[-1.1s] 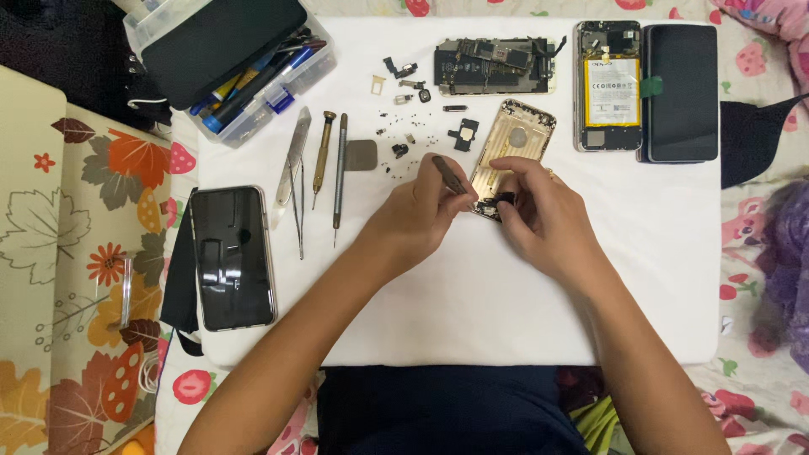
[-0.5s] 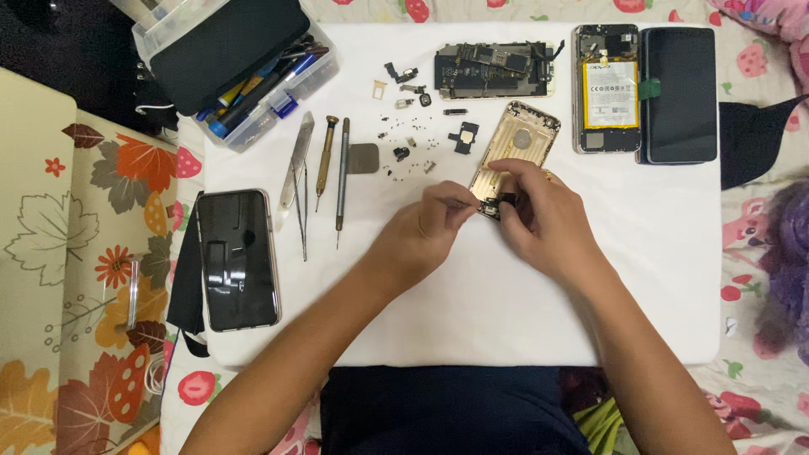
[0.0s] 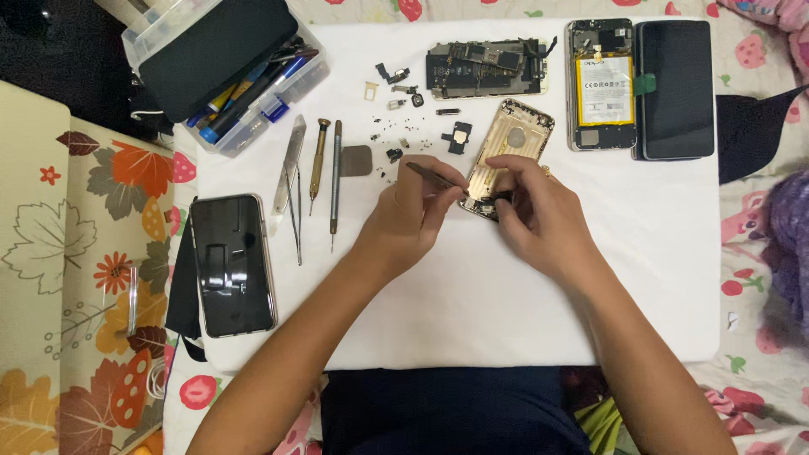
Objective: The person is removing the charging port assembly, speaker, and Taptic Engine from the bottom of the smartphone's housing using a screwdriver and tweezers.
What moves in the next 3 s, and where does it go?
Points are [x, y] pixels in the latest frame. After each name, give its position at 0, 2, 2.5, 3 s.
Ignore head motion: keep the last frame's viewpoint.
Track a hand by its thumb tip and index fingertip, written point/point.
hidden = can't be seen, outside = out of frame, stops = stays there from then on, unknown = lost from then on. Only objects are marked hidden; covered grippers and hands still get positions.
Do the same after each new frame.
black charging port flex assembly: [488, 203] [481, 180] [477, 175] [468, 165]
dark metal tweezers: [435, 177] [403, 170] [396, 164] [384, 162]
left hand: [460, 196]/[449, 181] [435, 178]/[415, 167] [430, 170]/[411, 162] [412, 166]/[392, 156]
right hand: [503, 211]/[492, 170] [563, 193]/[553, 163] unknown

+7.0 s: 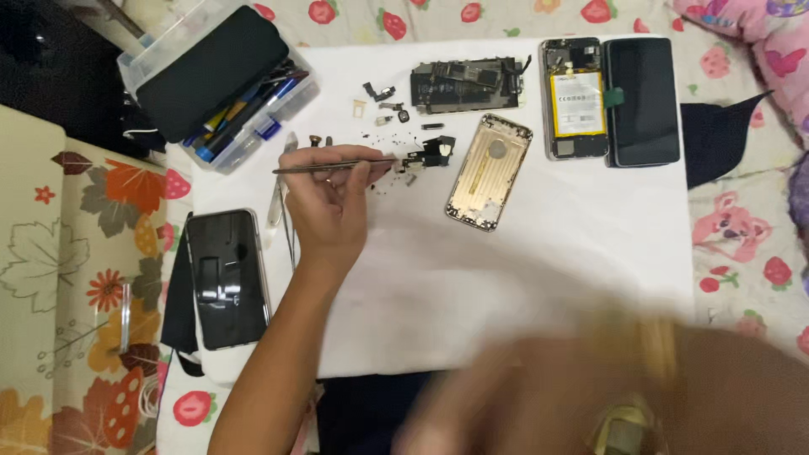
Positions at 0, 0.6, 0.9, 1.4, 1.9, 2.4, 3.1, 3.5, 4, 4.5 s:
gold phone back housing: [489, 172] [505, 187] [510, 188] [522, 218] [501, 124] [464, 134] [473, 151] [463, 165] [474, 207] [475, 229]
black charging port flex assembly: [427, 154] [435, 148] [479, 134] [510, 133] stops
dark metal tweezers: [331, 166] [353, 156] [412, 122] [469, 92] [394, 121] [404, 135] [309, 146] [301, 169] stops
left hand: [364, 165]/[341, 161] [382, 157]/[365, 149] [438, 127]/[424, 123] [485, 108]/[475, 103] [428, 144]/[418, 135] [439, 161]/[429, 142] [298, 173]/[298, 150] [399, 172]/[398, 157] [423, 189]/[427, 173] [398, 172]/[402, 175]

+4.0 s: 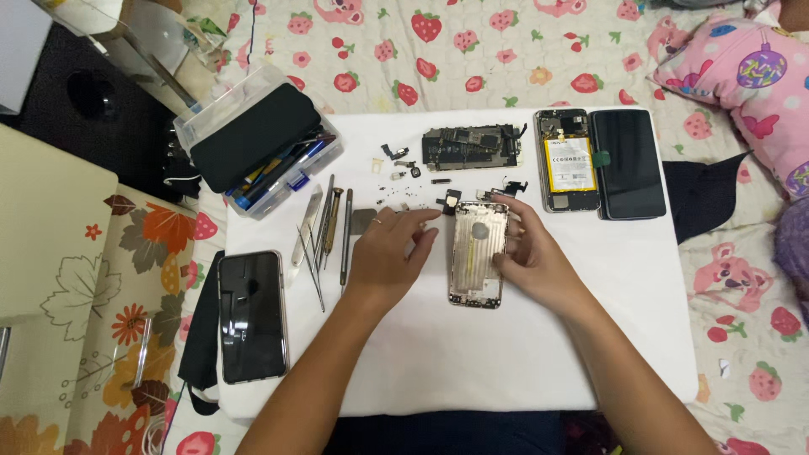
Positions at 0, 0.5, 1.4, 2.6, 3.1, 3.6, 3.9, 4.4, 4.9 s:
gold phone back housing: [478, 254] [479, 275] [479, 275] [478, 272] [472, 266] [477, 260] [475, 261] [472, 260] [477, 250]
left hand: [432, 237]/[436, 223] [410, 222]/[413, 225] [366, 218]/[387, 208] [457, 276]/[446, 275] [472, 324]/[461, 256] [446, 308]/[463, 253] [448, 302]/[457, 252] [445, 297]/[456, 245] [442, 267]/[451, 225]
right hand: [498, 264]/[494, 208] [523, 232]/[514, 223] [579, 204]/[565, 200] [545, 218]/[529, 223] [495, 261]/[480, 248] [488, 272]/[481, 240] [476, 290]/[479, 242] [471, 294]/[486, 241] [482, 272]/[493, 217]

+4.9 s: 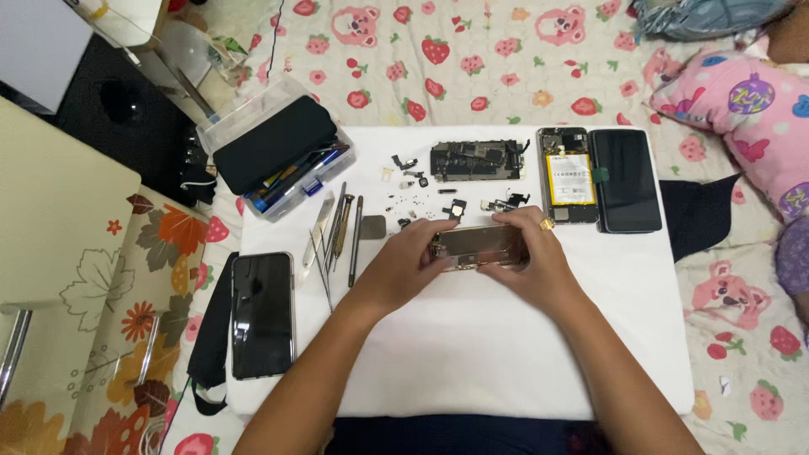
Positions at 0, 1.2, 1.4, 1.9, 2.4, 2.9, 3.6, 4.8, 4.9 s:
gold phone back housing: [479, 248] [485, 242] [485, 242] [489, 261] [483, 266] [478, 266] [488, 271] [456, 201] [460, 201]
left hand: [446, 264]/[455, 225] [439, 237]/[441, 227] [464, 269]/[456, 225] [464, 293]/[480, 247] [468, 300]/[473, 267] [472, 306]/[469, 264] [478, 305]/[473, 252] [431, 226]/[429, 221] [437, 229]/[434, 221]
right hand: [483, 272]/[494, 220] [511, 247]/[507, 217] [515, 246]/[510, 217] [525, 233]/[522, 233] [614, 205]/[612, 204] [606, 210]/[635, 181] [608, 192]/[654, 155] [480, 228]/[456, 220] [484, 225]/[463, 211]

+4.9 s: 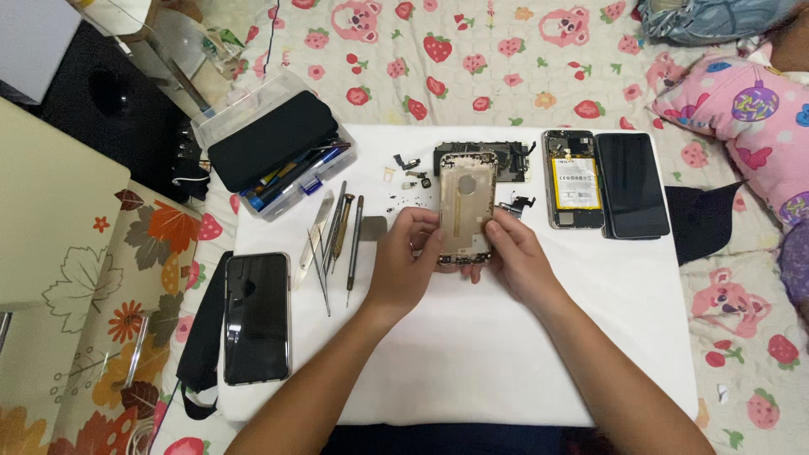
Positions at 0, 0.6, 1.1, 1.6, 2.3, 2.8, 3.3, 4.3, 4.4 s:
gold phone back housing: [465, 209] [464, 212] [464, 212] [316, 153] [291, 154] [471, 226] [478, 218] [502, 278] [502, 278]
left hand: [440, 237]/[436, 228] [438, 240]/[434, 216] [437, 240]/[428, 209] [301, 171]/[305, 172] [286, 158]/[283, 154] [456, 224]/[435, 188] [470, 261]/[453, 197] [464, 251]/[441, 250] [445, 238]/[427, 246]
right hand: [488, 232]/[467, 217] [487, 234]/[465, 223] [485, 235]/[464, 226] [475, 248]/[450, 241] [474, 248]/[454, 240] [490, 228]/[478, 213] [486, 238]/[499, 197] [649, 195]/[630, 194] [590, 208]/[578, 207]

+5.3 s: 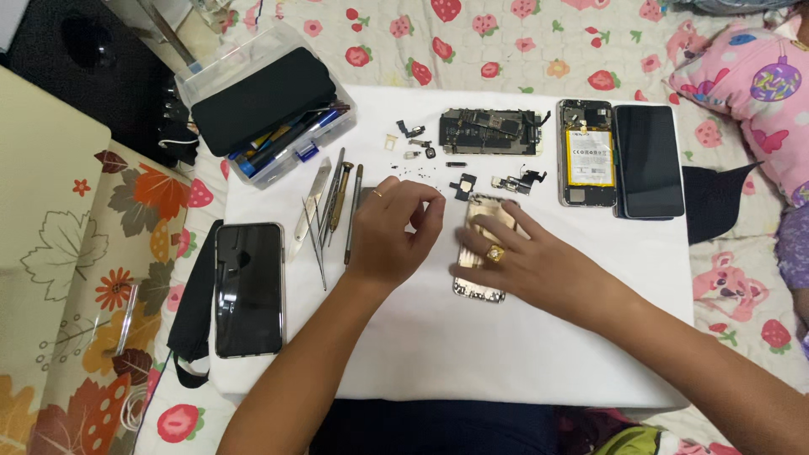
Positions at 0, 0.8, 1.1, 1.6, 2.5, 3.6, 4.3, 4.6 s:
gold phone back housing: [485, 248] [484, 244] [484, 244] [484, 244] [484, 244] [503, 218] stops
black charging port flex assembly: [518, 182] [529, 180] [488, 211] [488, 218] [499, 246] [500, 250] [487, 248] [484, 250]
left hand: [442, 206]/[438, 214] [445, 207]/[443, 210] [473, 225]/[473, 205] [466, 222]/[463, 222] [476, 234]/[475, 234] [455, 254]/[466, 241] [469, 260]/[471, 234] [465, 245]/[464, 240]
right hand: [528, 286]/[465, 272] [525, 188]/[528, 182] [488, 228]/[486, 217] [506, 228]/[500, 216] [508, 247]/[512, 240] [519, 244]/[527, 237] [497, 243]/[513, 244] [487, 251]/[503, 250]

